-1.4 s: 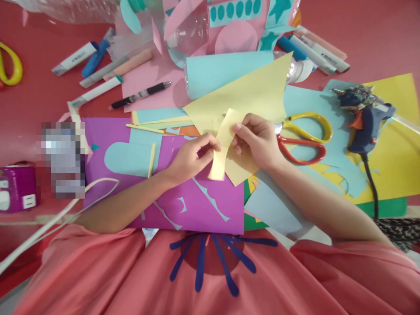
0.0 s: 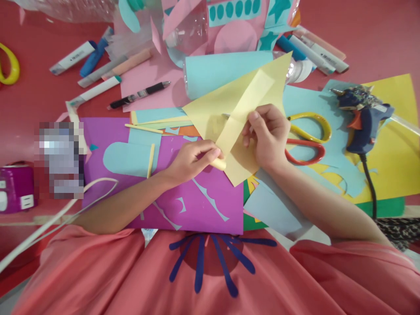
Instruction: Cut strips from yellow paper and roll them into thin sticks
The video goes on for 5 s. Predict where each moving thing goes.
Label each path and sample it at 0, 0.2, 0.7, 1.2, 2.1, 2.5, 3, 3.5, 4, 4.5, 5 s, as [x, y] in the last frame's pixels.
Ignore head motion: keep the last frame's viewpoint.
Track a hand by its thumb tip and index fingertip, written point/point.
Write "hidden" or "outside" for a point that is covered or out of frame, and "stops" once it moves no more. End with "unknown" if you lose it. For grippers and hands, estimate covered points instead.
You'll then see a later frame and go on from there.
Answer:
pale yellow paper strip: [240, 118] [244, 118] [231, 133] [220, 145] [218, 149] [217, 151] [219, 155] [222, 159] [221, 159] [221, 159] [218, 158]
scissors with red and yellow handles: [289, 135] [289, 135] [289, 135] [289, 135] [279, 130] [288, 135] [288, 153] [272, 152] stops
left hand: [222, 150]/[219, 161] [224, 160]/[218, 170] [222, 158]/[213, 153] [217, 151]/[222, 141] [213, 152]/[217, 135] [213, 152]/[217, 133] [215, 157]/[220, 135] [217, 160]/[226, 139] [219, 161]/[226, 140] [218, 159]/[226, 139] [215, 157]/[225, 137]
right hand: [250, 110]/[251, 125] [262, 103]/[259, 120] [243, 119]/[245, 131] [239, 123]/[249, 149] [294, 144]/[277, 124] [301, 146]/[290, 130] [283, 170]/[289, 148] [263, 170]/[266, 148] [264, 167]/[268, 150] [268, 171]/[269, 151] [269, 164]/[270, 148]

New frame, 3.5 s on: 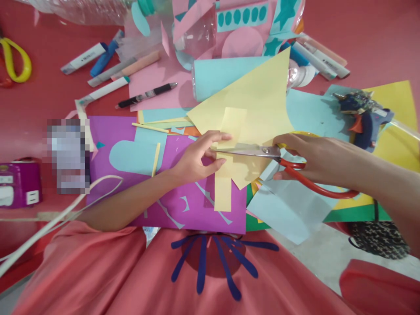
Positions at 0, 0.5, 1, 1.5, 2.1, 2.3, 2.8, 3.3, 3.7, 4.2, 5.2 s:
pale yellow paper strip: [226, 158] [226, 158] [226, 159] [223, 158] [216, 143] [216, 143] [212, 129] [216, 125] [216, 125] [227, 128] [223, 146]
scissors with red and yellow handles: [276, 153] [276, 152] [277, 153] [278, 153] [289, 132] stops
left hand: [221, 159]/[231, 140] [224, 160]/[231, 140] [223, 159]/[231, 139] [220, 157]/[230, 137] [212, 146]/[217, 121] [215, 145]/[216, 120] [216, 140]/[214, 116] [218, 144]/[220, 116] [221, 148]/[225, 117] [210, 155]/[234, 137] [210, 161]/[220, 158]
right hand: [267, 170]/[269, 149] [267, 167]/[272, 151] [272, 171]/[273, 152] [272, 164]/[273, 149] [305, 137]/[299, 124] [274, 151]/[265, 140] [219, 152]/[225, 144] [223, 148]/[231, 143] [224, 145]/[234, 142] [231, 136]/[241, 134] [232, 152]/[224, 154]

